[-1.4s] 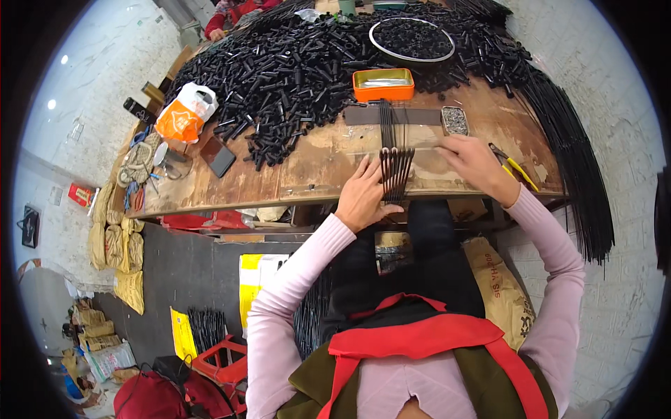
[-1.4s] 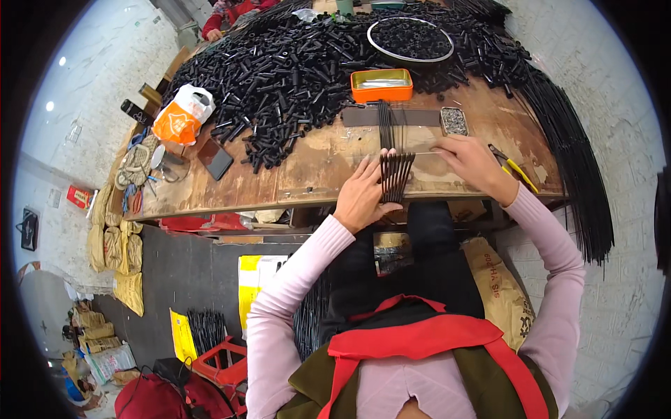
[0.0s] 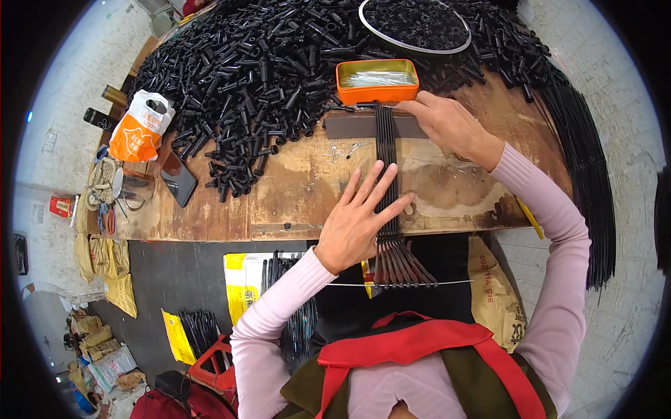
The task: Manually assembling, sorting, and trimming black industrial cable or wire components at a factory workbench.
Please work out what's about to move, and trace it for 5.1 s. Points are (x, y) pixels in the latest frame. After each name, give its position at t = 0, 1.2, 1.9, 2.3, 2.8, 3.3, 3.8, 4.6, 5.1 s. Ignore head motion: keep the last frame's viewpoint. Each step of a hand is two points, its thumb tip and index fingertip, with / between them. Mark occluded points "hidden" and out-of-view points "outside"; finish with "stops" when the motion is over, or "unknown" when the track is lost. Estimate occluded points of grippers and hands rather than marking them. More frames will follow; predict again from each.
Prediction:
bundle of black umbrella ribs: (389, 209) (390, 213) (388, 219) (382, 236) (383, 238) (383, 238) hidden hidden hidden
long thin metal rod: (404, 284) (408, 282) (391, 314) (366, 370) (359, 365) (362, 365) hidden hidden hidden
short silver wire: hidden hidden hidden (374, 84) (381, 111) stops
right hand: (420, 117)/(408, 106) (409, 111)/(399, 101) (384, 74)/(383, 71) (392, 87)/(389, 81) (416, 118)/(398, 107) (411, 116)/(397, 108) (403, 113)/(397, 106) stops

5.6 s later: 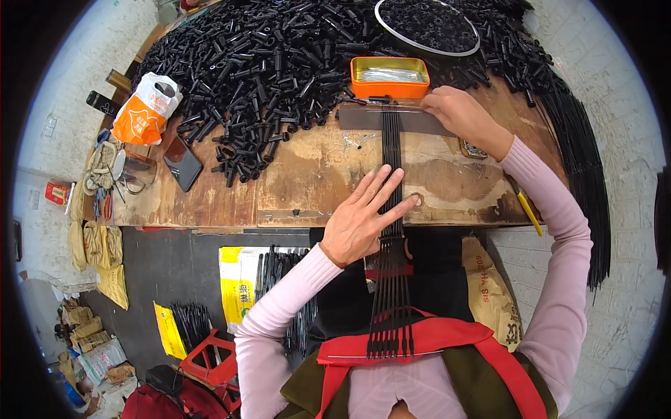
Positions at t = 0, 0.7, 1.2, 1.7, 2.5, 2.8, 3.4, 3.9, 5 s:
bundle of black umbrella ribs: (391, 230) (435, 176) (482, 281) (494, 241) (407, 246) (408, 231) (412, 232) (410, 236) (396, 342)
short silver wire: (389, 111) hidden hidden hidden hidden hidden hidden hidden (379, 270)
short silver wire: (399, 107) hidden hidden hidden hidden hidden hidden hidden (381, 264)
black plastic tube runner: hidden hidden hidden hidden hidden hidden hidden (316, 87) (309, 273)
left hand: (372, 224)/(418, 196) (405, 137)/(406, 143) (446, 286)/(444, 289) (453, 263)/(473, 229) (380, 286)/(386, 269) (347, 146)/(351, 136) (257, 51)/(251, 50) (328, 96)/(314, 88) (320, 256)/(333, 242)
right hand: (431, 110)/(423, 103) (419, 223)/(402, 214) (653, 185)/(630, 100) (557, 110)/(520, 133) (416, 240)/(396, 241) (401, 236)/(397, 230) (403, 239)/(398, 235) (403, 241)/(396, 236) (379, 310)/(375, 303)

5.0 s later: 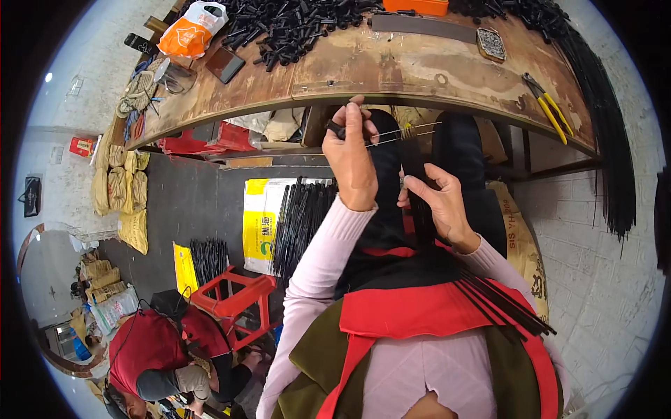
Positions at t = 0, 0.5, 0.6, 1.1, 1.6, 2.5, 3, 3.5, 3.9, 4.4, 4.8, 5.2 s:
short silver wire: (409, 128) (418, 127) (419, 127) (416, 129) (417, 127) (411, 133) (409, 135) (405, 136) (401, 138) stops
black plastic tube runner: (337, 129) (346, 146) (346, 147) (360, 144) (361, 143) (355, 148) (357, 164) (355, 167) (355, 167) (357, 167) (359, 171) (342, 156)
black plastic tube runner: hidden (367, 132) (368, 133) (383, 128) (389, 127) (386, 137) (384, 138) (380, 138) (380, 140) (384, 140) (382, 144) hidden
left hand: (349, 106)/(362, 102) (361, 127)/(370, 123) (363, 129)/(371, 129) (379, 128)/(385, 127) (384, 129)/(389, 125) (383, 139)/(388, 136) (387, 152)/(385, 135) (383, 154)/(385, 138) (380, 157)/(385, 139) (382, 156)/(383, 138) (378, 161)/(381, 151) (351, 122)/(361, 109)
right hand: (408, 180)/(402, 177) (412, 176)/(407, 175) (411, 178)/(405, 176) (410, 180)/(405, 179) (409, 179)/(405, 177) (405, 186)/(402, 182) (407, 176)/(402, 167) (403, 176)/(397, 168) (403, 176)/(395, 170) (405, 176)/(395, 170) (405, 177)/(393, 170) (403, 178)/(389, 166)

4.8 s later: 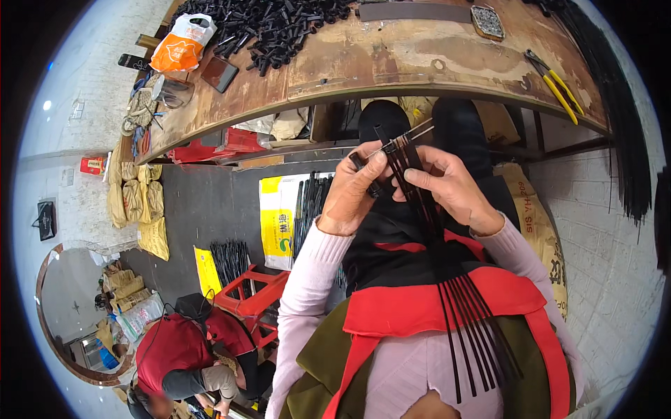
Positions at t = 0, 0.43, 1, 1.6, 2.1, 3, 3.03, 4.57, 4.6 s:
bundle of black umbrella ribs: (432, 230) (434, 232) (431, 228) (425, 224) (427, 227) (429, 227) (430, 226) (375, 153) (376, 152)
short silver wire: (407, 141) (405, 139) (403, 141) (403, 139) (402, 139) (410, 132) (410, 132) (390, 116) (390, 115)
short silver wire: (405, 134) (400, 134) (399, 136) (401, 133) (399, 132) (405, 126) (406, 126) (388, 112) (388, 111)
black plastic tube runner: (362, 168) (341, 155) (367, 117) (376, 114) (372, 113) (379, 111) (380, 111) (354, 91) (353, 89)
left hand: (380, 156)/(383, 144) (345, 120)/(356, 105) (375, 95)/(400, 89) (368, 119)/(380, 107) (373, 119)/(370, 104) (379, 125)/(378, 102) (377, 126)/(374, 102) (367, 131)/(365, 102) (367, 129)/(365, 101)
right hand: (408, 170)/(397, 164) (406, 172)/(391, 160) (406, 174)/(390, 158) (406, 168)/(391, 152) (405, 167)/(391, 152) (410, 162)/(395, 148) (410, 162)/(395, 148) (390, 151)/(379, 136) (391, 149)/(380, 133)

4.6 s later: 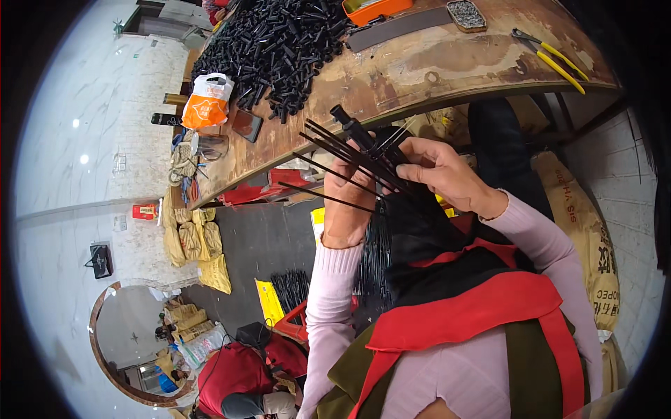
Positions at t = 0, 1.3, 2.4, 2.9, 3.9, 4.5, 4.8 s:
bundle of black umbrella ribs: (386, 180) (383, 186) (383, 185) (384, 189) (386, 189) (386, 187) (376, 170)
black plastic tube runner: (353, 128) (343, 141) (356, 120) (355, 129) (358, 126) (356, 132) (360, 137)
left hand: (371, 163)/(367, 135) (357, 162)/(360, 142) (389, 157)/(380, 140) (389, 161)/(382, 147) (396, 157)/(396, 147) (395, 157)/(397, 151) (403, 156)/(418, 158)
right hand: (400, 174)/(388, 162) (392, 174)/(385, 168) (398, 165)/(400, 151) (397, 175)/(399, 162) (402, 166)/(403, 161) (403, 160)/(381, 163) (442, 160)/(434, 152)

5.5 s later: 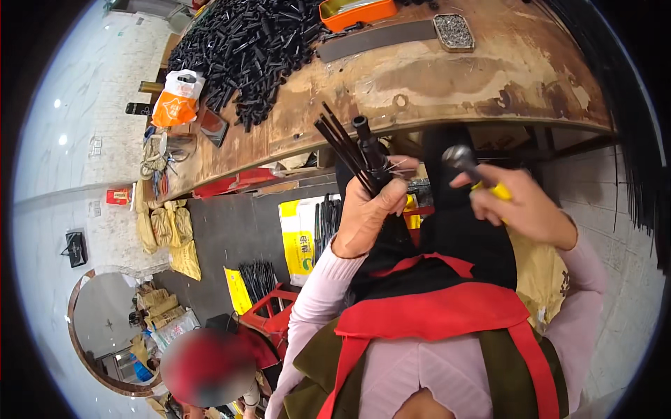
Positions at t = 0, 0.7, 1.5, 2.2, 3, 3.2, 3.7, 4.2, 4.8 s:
bundle of black umbrella ribs: (377, 191) (382, 249) (370, 224) (362, 226) (360, 226) (367, 228) (367, 226) (356, 218) (363, 222)
short silver wire: (399, 171) (398, 183) (397, 199) (391, 201) (384, 204) (386, 203) (393, 202) (377, 188) (381, 191)
short silver wire: (396, 166) (397, 177) (397, 191) (391, 195) (384, 198) (386, 198) (393, 197) (376, 184) (381, 187)
black plastic tube runner: (369, 146) (390, 211) (368, 170) (365, 180) (361, 177) (373, 180) (371, 173) (349, 168) (357, 169)
yellow-handled cutting pliers: (482, 180) (457, 272) (440, 223) (433, 255) (425, 241) (428, 247) (435, 243) (418, 216) (433, 210)
left hand: (404, 180)/(409, 165) (416, 261)/(427, 212) (391, 217)/(411, 182) (382, 227)/(410, 195) (376, 225)/(394, 221) (383, 225)/(399, 222) (391, 217)/(401, 223) (370, 201)/(379, 183) (381, 206)/(383, 205)
right hand: (480, 194)/(465, 182) (453, 299)/(443, 252) (466, 234)/(455, 200) (449, 278)/(443, 255) (437, 246)/(451, 256) (438, 248)/(455, 259) (438, 248)/(463, 249) (438, 225)/(419, 197) (459, 195)/(424, 159)

